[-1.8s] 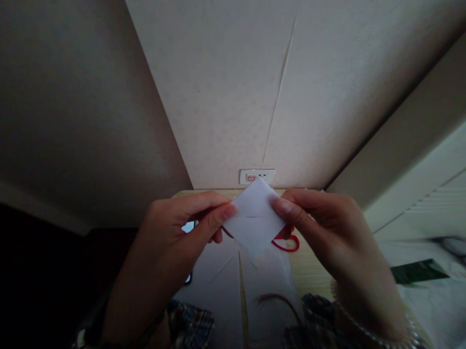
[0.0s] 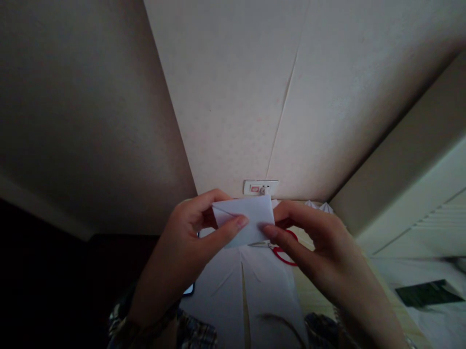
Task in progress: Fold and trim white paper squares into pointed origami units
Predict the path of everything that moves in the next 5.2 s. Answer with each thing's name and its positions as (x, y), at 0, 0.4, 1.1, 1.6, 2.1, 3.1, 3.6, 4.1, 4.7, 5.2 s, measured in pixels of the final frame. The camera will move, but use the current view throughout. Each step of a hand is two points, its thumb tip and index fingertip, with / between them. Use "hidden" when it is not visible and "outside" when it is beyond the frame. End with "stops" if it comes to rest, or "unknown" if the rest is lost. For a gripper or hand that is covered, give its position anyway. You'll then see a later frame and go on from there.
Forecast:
folded white origami paper: (245, 219) (250, 222) (248, 221) (245, 228) (242, 232) (257, 240) (258, 239) (258, 236) (256, 230) (263, 231)
left hand: (246, 217)/(237, 225) (251, 225)/(249, 227) (248, 223)/(250, 225) (250, 220)/(251, 231) (251, 216)/(250, 215) (260, 220)/(269, 208) (259, 217)/(266, 204) (264, 217)/(263, 199) (262, 220)/(260, 193) (265, 224)/(278, 212)
right hand: (257, 225)/(260, 237) (266, 217)/(269, 228) (269, 220)/(274, 218) (264, 225)/(267, 223) (275, 227)/(266, 227) (265, 227)/(265, 231) (268, 229)/(270, 232) (272, 227)/(270, 231) (270, 230)/(269, 231) (266, 221)/(281, 219)

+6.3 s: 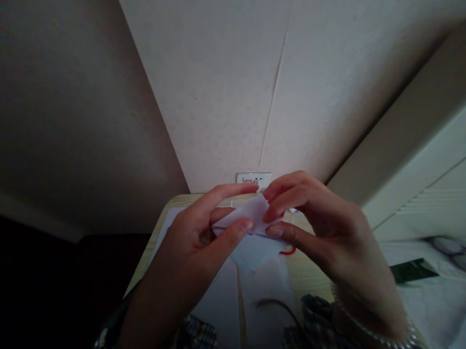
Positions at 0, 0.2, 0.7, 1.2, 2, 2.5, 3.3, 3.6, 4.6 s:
folded white origami paper: (254, 234) (250, 231) (252, 231) (253, 230) (253, 226) (246, 226) (254, 224) (255, 220) (260, 255)
left hand: (262, 213)/(258, 194) (256, 209)/(256, 184) (260, 222)/(266, 199) (260, 224)/(269, 199) (257, 223)/(269, 210) (254, 217)/(260, 196) (257, 219)/(261, 203) (253, 209)/(249, 184) (249, 219)/(257, 206)
right hand: (261, 225)/(268, 226) (264, 221)/(262, 226) (268, 206)/(265, 215) (265, 210)/(272, 219) (257, 208)/(274, 210) (260, 210)/(263, 213) (269, 203)/(277, 211) (269, 198)/(276, 206) (263, 200)/(274, 209)

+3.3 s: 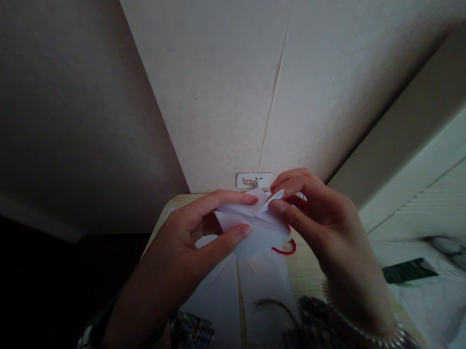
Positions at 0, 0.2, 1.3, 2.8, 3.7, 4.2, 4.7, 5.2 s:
folded white origami paper: (253, 223) (254, 219) (259, 254) (225, 214) (234, 205) (235, 202) (228, 197) (234, 208)
left hand: (256, 218)/(260, 203) (252, 208)/(249, 184) (249, 218)/(256, 206) (210, 187)/(208, 186) (234, 201)/(236, 188) (251, 227)/(247, 187) (232, 206)/(238, 200) (237, 210)/(251, 212)
right hand: (268, 203)/(276, 210) (268, 198)/(275, 205) (262, 199)/(272, 208) (246, 233)/(268, 231) (258, 208)/(276, 210) (262, 205)/(276, 209) (281, 202)/(283, 209) (263, 205)/(269, 214)

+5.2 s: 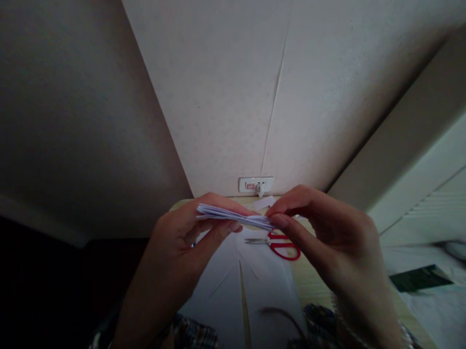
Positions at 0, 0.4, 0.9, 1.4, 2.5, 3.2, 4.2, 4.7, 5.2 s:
folded white origami paper: (237, 216) (238, 217) (241, 218) (243, 216) (231, 214) (212, 218) (202, 206) (194, 207) (200, 205)
red-handled scissors: (274, 242) (274, 242) (274, 242) (274, 242) (274, 242) (274, 242) (314, 259) (333, 267) (277, 265)
left hand: (240, 218)/(254, 220) (235, 219)/(249, 224) (237, 221)/(251, 216) (244, 219)/(255, 211) (233, 201)/(245, 209) (213, 196)/(201, 187) (218, 226)/(220, 201) (217, 231)/(204, 203) (228, 233)/(206, 223)
right hand: (265, 213)/(270, 223) (264, 218)/(268, 226) (265, 216)/(267, 226) (270, 218)/(260, 220) (252, 224)/(254, 223) (231, 248)/(243, 235) unknown

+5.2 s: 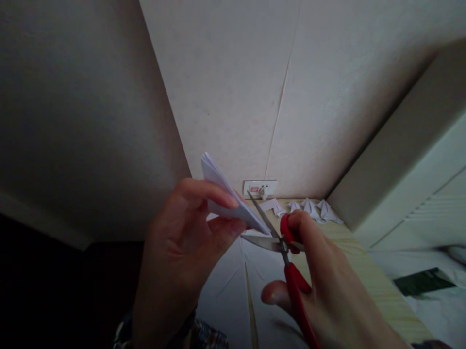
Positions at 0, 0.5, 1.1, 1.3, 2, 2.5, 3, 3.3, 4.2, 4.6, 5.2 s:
folded white origami paper: (226, 198) (227, 197) (226, 196) (225, 198) (227, 201) (229, 202) (235, 200) (234, 197) (231, 195) stops
red-handled scissors: (285, 251) (283, 247) (281, 242) (282, 242) (284, 240) (294, 239) (285, 239) (287, 240) stops
left hand: (246, 222)/(236, 209) (243, 226)/(235, 213) (245, 219)/(236, 208) (247, 219)/(236, 209) (251, 221)/(241, 219) (248, 220)/(236, 218) (254, 219)/(246, 219) (257, 221)/(248, 223) (258, 222)/(246, 224) stops
right hand: (249, 274)/(280, 249) (246, 263)/(282, 246) (249, 264)/(298, 258) (248, 261)/(298, 257) (253, 265)/(304, 258) (263, 251)/(308, 253) (249, 250)/(286, 246) (250, 256)/(293, 252) (254, 256)/(305, 254) (258, 260)/(306, 254) (259, 254)/(307, 255)

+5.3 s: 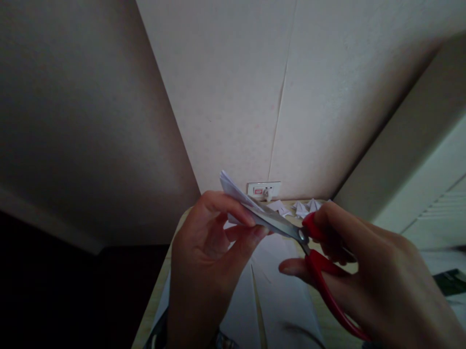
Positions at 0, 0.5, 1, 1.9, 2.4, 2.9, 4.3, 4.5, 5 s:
folded white origami paper: (241, 200) (240, 198) (236, 198) (234, 204) (245, 204) (249, 198) (251, 214) stops
red-handled scissors: (304, 240) (306, 242) (306, 239) (283, 248) (288, 241) stops
left hand: (273, 224)/(260, 229) (270, 220)/(255, 226) (265, 217)/(251, 227) (245, 211)/(236, 200) (251, 212)/(240, 177) (242, 188)/(250, 180) (254, 206)/(247, 183) (252, 203)/(250, 184) (253, 204)/(260, 187)
right hand: (274, 255)/(321, 257) (276, 251)/(319, 259) (278, 260)/(325, 265) (284, 248)/(281, 238) (268, 220)/(264, 216) (265, 201)/(261, 203) (274, 211)/(266, 211) (276, 215)/(264, 208) (281, 216)/(271, 209)

